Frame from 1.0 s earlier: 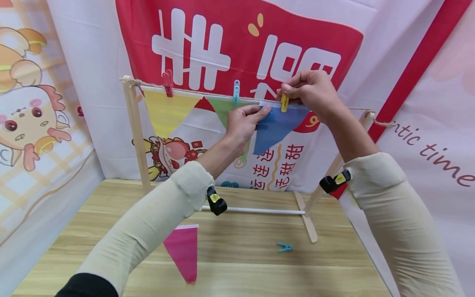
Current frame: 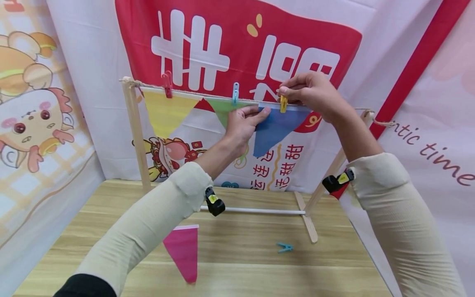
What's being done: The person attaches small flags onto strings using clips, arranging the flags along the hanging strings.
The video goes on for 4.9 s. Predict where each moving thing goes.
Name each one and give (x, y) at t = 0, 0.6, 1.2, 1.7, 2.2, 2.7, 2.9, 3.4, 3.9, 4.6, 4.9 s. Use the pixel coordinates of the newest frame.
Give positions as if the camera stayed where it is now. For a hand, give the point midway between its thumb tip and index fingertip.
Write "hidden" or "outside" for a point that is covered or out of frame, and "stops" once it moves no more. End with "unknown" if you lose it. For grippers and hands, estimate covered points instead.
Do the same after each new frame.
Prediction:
left hand: (265, 107) (264, 114) (257, 120) (253, 124) (251, 129) (248, 134) (248, 135) (244, 141) (237, 147) (225, 156) (221, 160)
right hand: (276, 89) (286, 82) (298, 75) (305, 80) (305, 89) (304, 97) (303, 103) (300, 119) (293, 137) (287, 158) (286, 163)

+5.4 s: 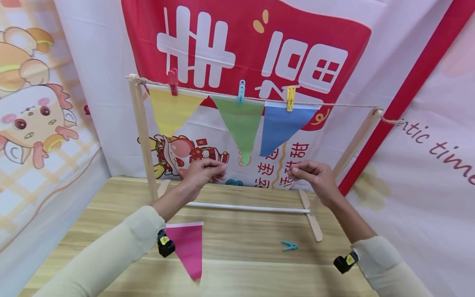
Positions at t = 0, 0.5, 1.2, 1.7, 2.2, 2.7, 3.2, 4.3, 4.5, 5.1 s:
left hand: (223, 166) (217, 170) (210, 180) (205, 188) (203, 193) (201, 200) (195, 206) (181, 220) stops
right hand: (289, 169) (286, 178) (287, 189) (284, 199) (283, 209) (282, 220) (281, 231) (281, 244) stops

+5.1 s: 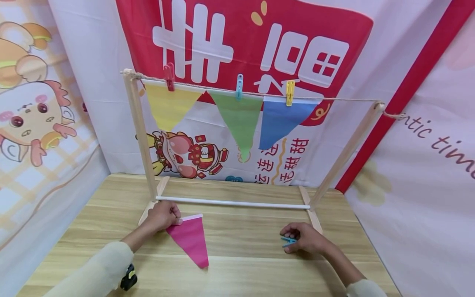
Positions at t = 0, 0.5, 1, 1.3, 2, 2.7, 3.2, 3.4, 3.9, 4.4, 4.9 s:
pink triangular flag: (191, 237) (196, 234) (199, 224) (201, 222) (201, 217) (201, 214) (203, 213) (205, 211) (211, 208) (219, 204) (226, 204)
teal clothespin: (289, 241) (287, 239) (286, 233) (286, 232) (283, 233) (284, 232) (283, 231) (284, 229) (284, 228) (287, 221) (289, 213)
left hand: (177, 218) (182, 216) (185, 207) (187, 206) (190, 201) (195, 196) (197, 194) (199, 192) (204, 188) (212, 185) (219, 183)
right hand: (278, 241) (278, 239) (278, 233) (278, 231) (274, 230) (274, 228) (274, 227) (275, 225) (276, 223) (278, 216) (280, 208)

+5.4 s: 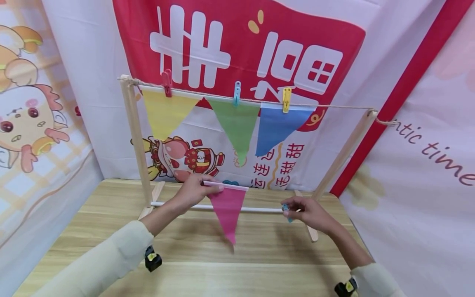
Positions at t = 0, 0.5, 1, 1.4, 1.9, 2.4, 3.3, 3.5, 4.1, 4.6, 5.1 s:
pink triangular flag: (228, 207) (234, 204) (243, 195) (251, 187) (258, 178) (263, 169) (270, 160) (272, 156) (280, 151) (282, 148) (287, 147)
teal clothespin: (287, 212) (290, 206) (294, 192) (300, 179) (305, 166) (310, 158) (314, 149) (316, 145) (318, 139) (320, 134) (323, 128)
left hand: (220, 187) (226, 184) (234, 176) (241, 168) (248, 156) (251, 146) (258, 135) (260, 133) (268, 126) (270, 124) (273, 122)
right hand: (278, 208) (280, 202) (284, 188) (291, 176) (296, 162) (301, 154) (306, 145) (308, 141) (311, 134) (312, 129) (315, 122)

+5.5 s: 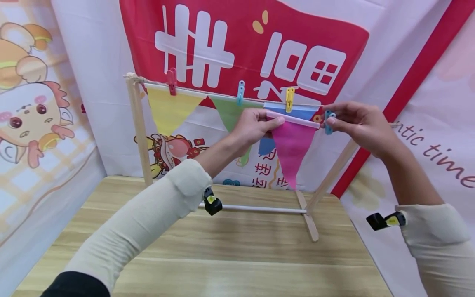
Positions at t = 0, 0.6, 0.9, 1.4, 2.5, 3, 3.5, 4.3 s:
pink triangular flag: (293, 144) (298, 143) (303, 143) (310, 144) (330, 142) (340, 137) (343, 134) (344, 133)
teal clothespin: (329, 122) (332, 118) (335, 112) (341, 103) (345, 95) (347, 95) (350, 97) (350, 102)
left hand: (280, 118) (283, 116) (288, 118) (296, 118) (313, 117) (319, 115) (322, 113) (325, 112)
right hand: (322, 115) (323, 112) (327, 105) (334, 96) (340, 86) (341, 88) (346, 87) (345, 90)

